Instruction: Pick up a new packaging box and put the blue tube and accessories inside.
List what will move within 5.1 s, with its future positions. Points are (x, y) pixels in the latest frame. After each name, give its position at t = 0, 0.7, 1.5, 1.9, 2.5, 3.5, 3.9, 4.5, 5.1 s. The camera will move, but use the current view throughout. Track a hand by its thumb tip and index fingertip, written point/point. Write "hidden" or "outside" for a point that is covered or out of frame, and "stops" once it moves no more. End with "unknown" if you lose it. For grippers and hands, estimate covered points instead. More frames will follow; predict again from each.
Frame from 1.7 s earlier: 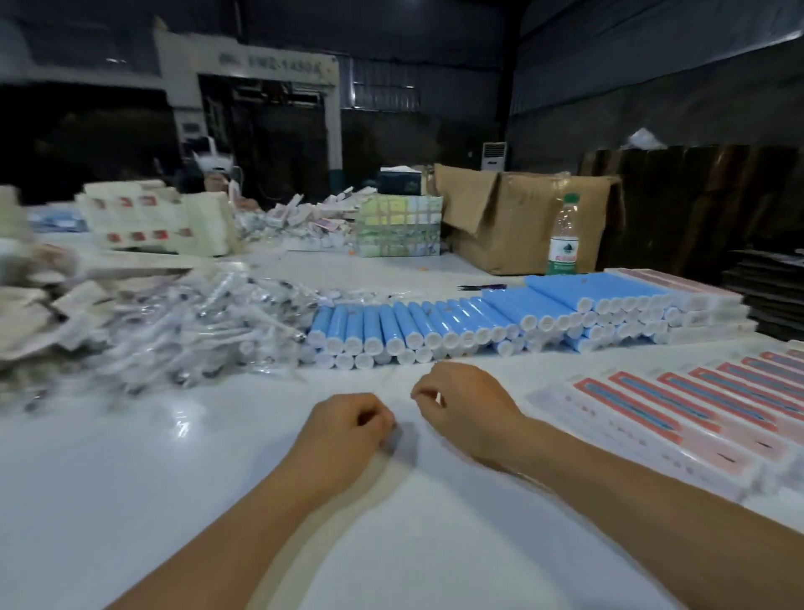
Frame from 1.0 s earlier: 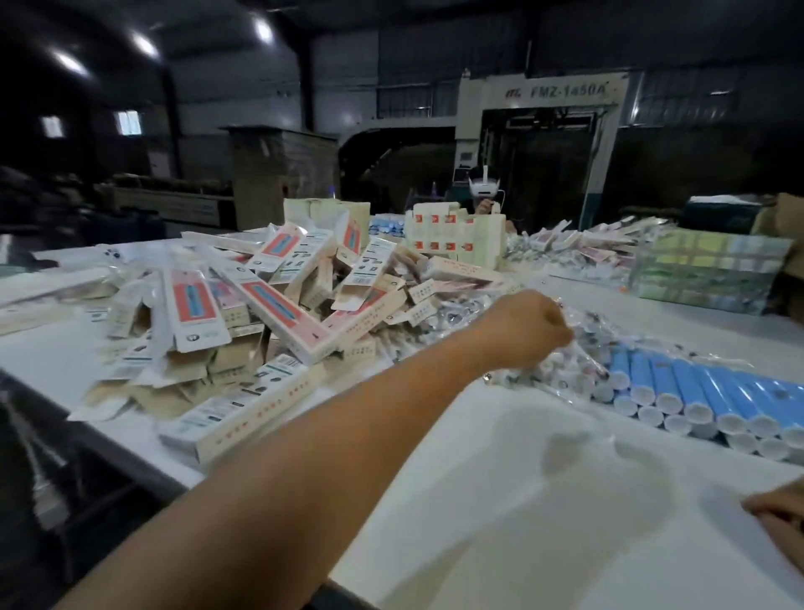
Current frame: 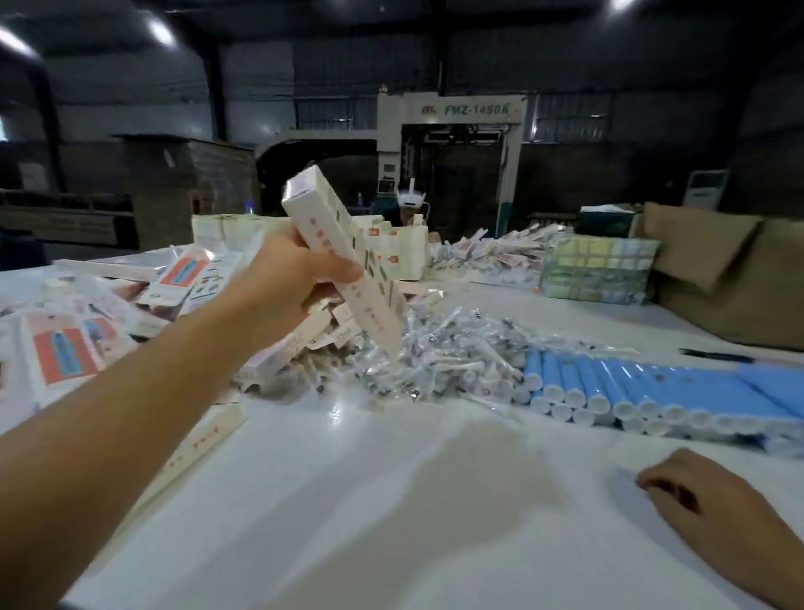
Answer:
white and pink toothbrush box: hidden (617, 428) (578, 483) (573, 484) (579, 455) (573, 482) (583, 492) (571, 477) (603, 479)
brush head in clear wrapper: hidden hidden hidden hidden hidden hidden hidden (583, 339) (735, 452)

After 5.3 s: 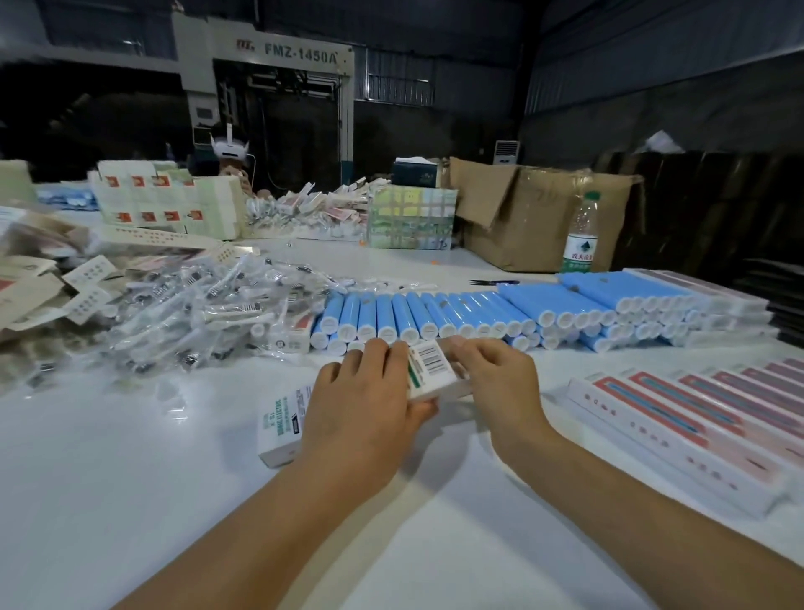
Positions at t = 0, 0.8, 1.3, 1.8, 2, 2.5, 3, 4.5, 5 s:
white and pink toothbrush box: (362, 400) (349, 403) (349, 410) (360, 407) (356, 411) (356, 402) (358, 405) (410, 380) (670, 424)
left hand: (436, 383)/(404, 324) (422, 391)/(392, 330) (428, 391)/(396, 332) (414, 424)/(387, 369) (407, 421)/(391, 365) (421, 413)/(383, 353) (415, 425)/(385, 361) (332, 322)/(366, 341) unknown
right hand: (449, 337)/(445, 344) (432, 372)/(449, 327) (430, 372)/(412, 371) (438, 365)/(430, 371) (429, 365)/(416, 372) (445, 358)/(426, 341) (444, 364)/(415, 345) (396, 392)/(402, 330) (640, 428)/(633, 390)

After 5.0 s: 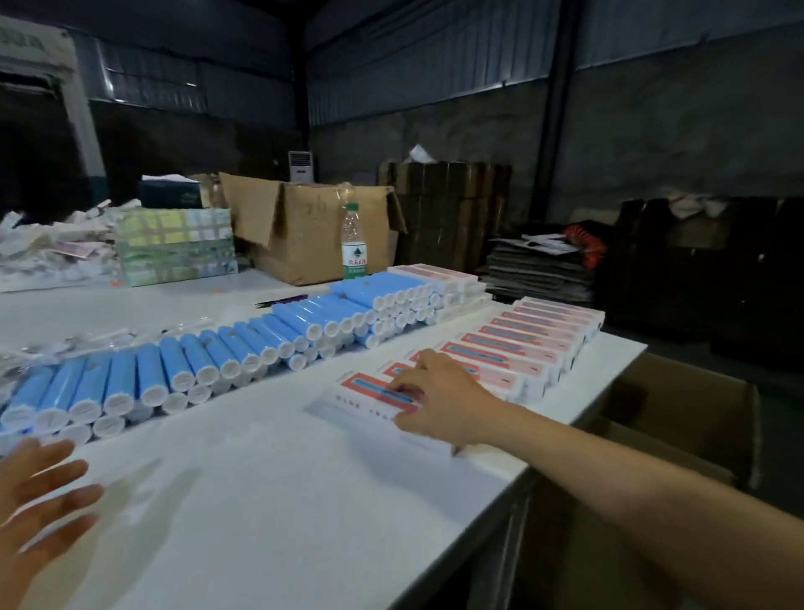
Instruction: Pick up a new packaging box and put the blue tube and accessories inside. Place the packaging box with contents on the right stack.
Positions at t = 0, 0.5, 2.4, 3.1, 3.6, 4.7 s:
white and pink toothbrush box: (392, 407) (418, 403) stops
white and pink toothbrush box: hidden hidden hidden (64, 500) (57, 536) (61, 502)
right hand: (388, 413)/(383, 380) (240, 390)/(244, 405) unknown

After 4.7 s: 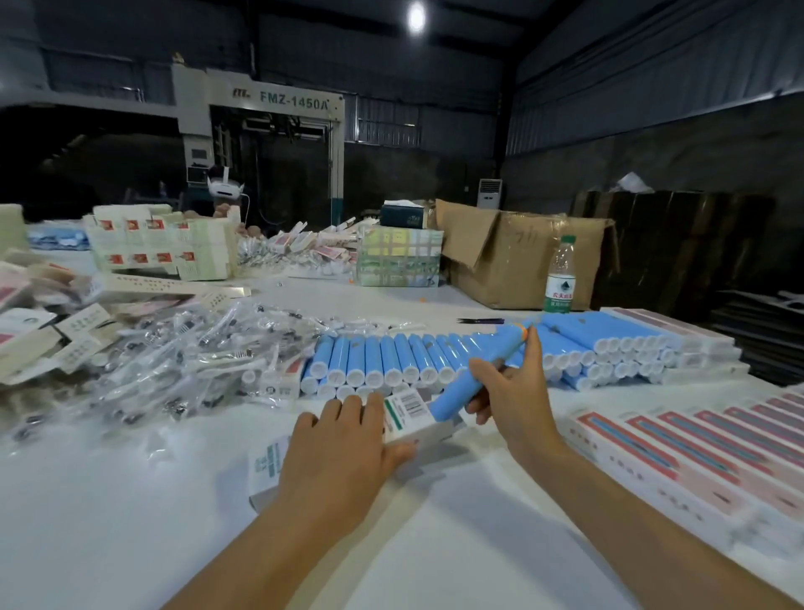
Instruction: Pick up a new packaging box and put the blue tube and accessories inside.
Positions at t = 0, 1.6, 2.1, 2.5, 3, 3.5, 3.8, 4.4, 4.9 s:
white and pink toothbrush box: (352, 447) hidden (344, 450) (347, 446) (352, 442) (338, 437) (345, 439) (352, 450) (366, 447)
brush head in clear wrapper: hidden hidden (341, 312) (451, 387) hidden hidden hidden hidden hidden
right hand: (472, 361)/(527, 317) (193, 357)/(186, 371) (340, 295)/(338, 266) (478, 370)/(485, 366) (471, 368)/(460, 375) (436, 406)/(423, 390) (426, 412)/(434, 374) (427, 405)/(413, 409) (425, 404)/(424, 393)

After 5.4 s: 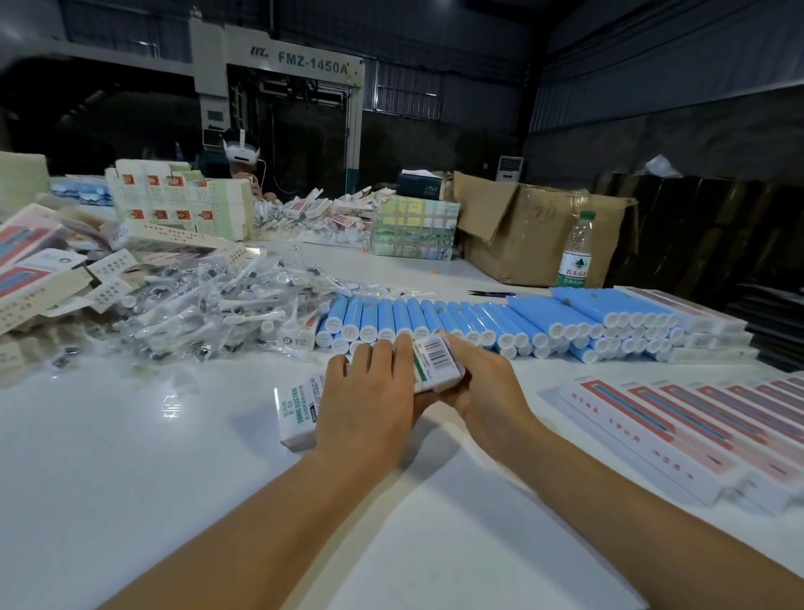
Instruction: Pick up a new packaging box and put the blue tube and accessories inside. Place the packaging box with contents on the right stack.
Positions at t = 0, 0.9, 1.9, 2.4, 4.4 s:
white and pink toothbrush box: (369, 390) (366, 391) (362, 399) (375, 371) hidden
left hand: (435, 380)/(399, 322) (430, 381)/(397, 320) (431, 383)/(397, 325) (343, 307)/(378, 324) unknown
right hand: (445, 341)/(424, 344) (437, 363)/(419, 348) (439, 352)/(429, 347) (373, 384)/(377, 325) unknown

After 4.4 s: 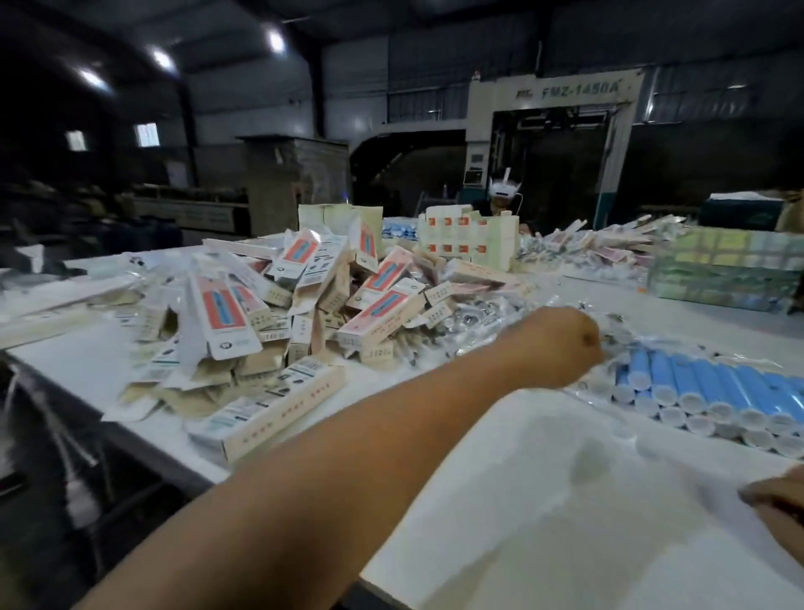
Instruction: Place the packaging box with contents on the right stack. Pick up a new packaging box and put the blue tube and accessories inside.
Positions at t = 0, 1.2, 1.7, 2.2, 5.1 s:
white and pink toothbrush box: (320, 270) (657, 477) (643, 492) (643, 480) (679, 477)

